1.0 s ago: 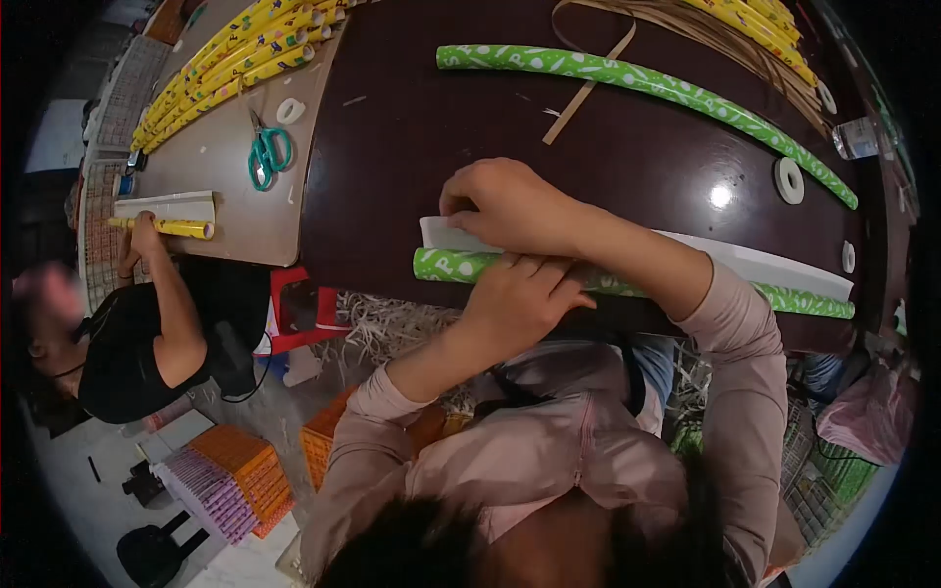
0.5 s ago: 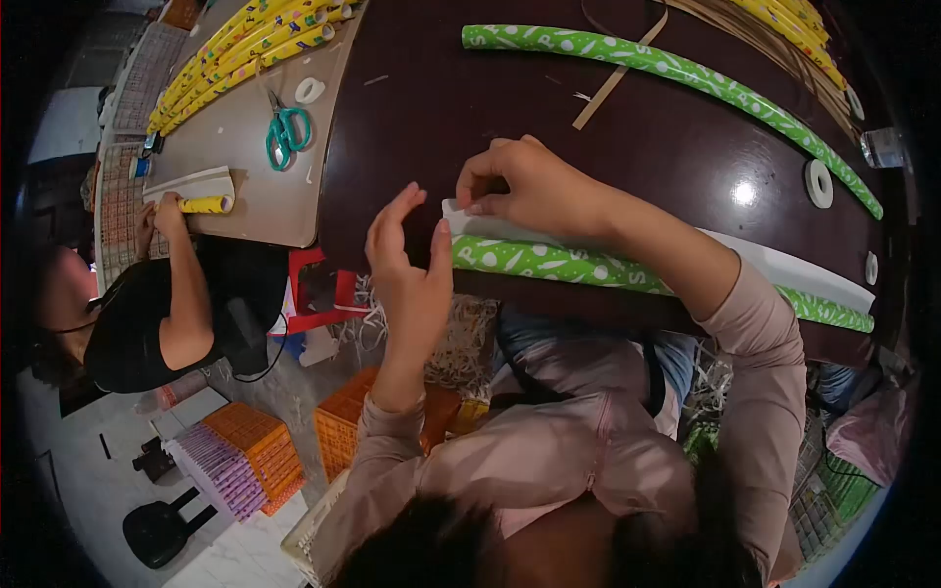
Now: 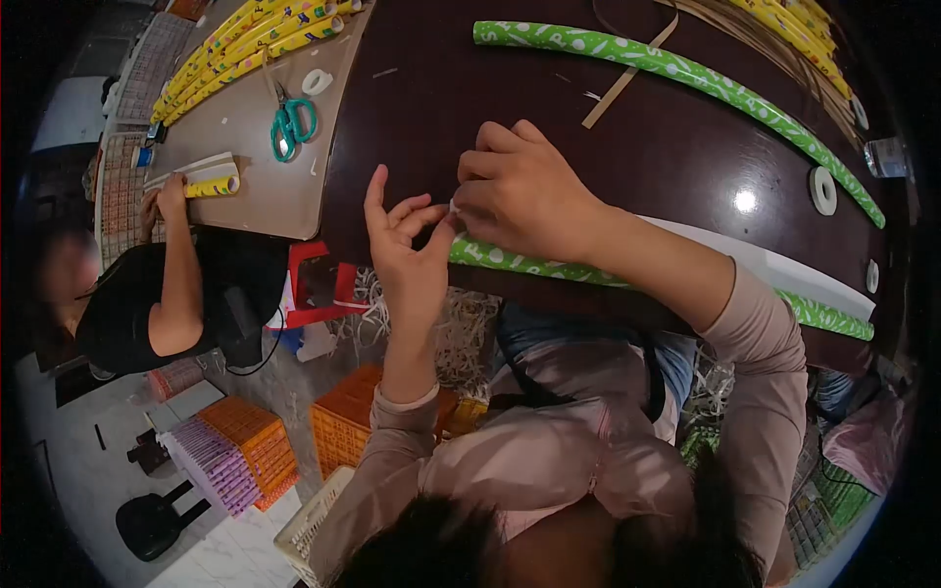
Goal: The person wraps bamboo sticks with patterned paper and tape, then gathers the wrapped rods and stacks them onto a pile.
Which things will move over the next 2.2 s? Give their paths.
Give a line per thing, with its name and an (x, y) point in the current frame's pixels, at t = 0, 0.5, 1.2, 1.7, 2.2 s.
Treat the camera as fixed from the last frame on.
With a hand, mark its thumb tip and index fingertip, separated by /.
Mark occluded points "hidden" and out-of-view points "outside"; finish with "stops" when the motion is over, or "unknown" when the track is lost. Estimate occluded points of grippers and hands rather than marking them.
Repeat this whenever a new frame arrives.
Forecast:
white tape backing strip: hidden hidden hidden (492, 190) (748, 195)
left hand: (450, 217)/(385, 171) (453, 216)/(374, 174) (451, 218)/(372, 172) (452, 220)/(389, 175) (535, 273)/(550, 234)
right hand: (472, 220)/(468, 206) (467, 214)/(469, 203) (466, 211)/(470, 199) (492, 183)/(497, 176) (854, 178)/(847, 165)

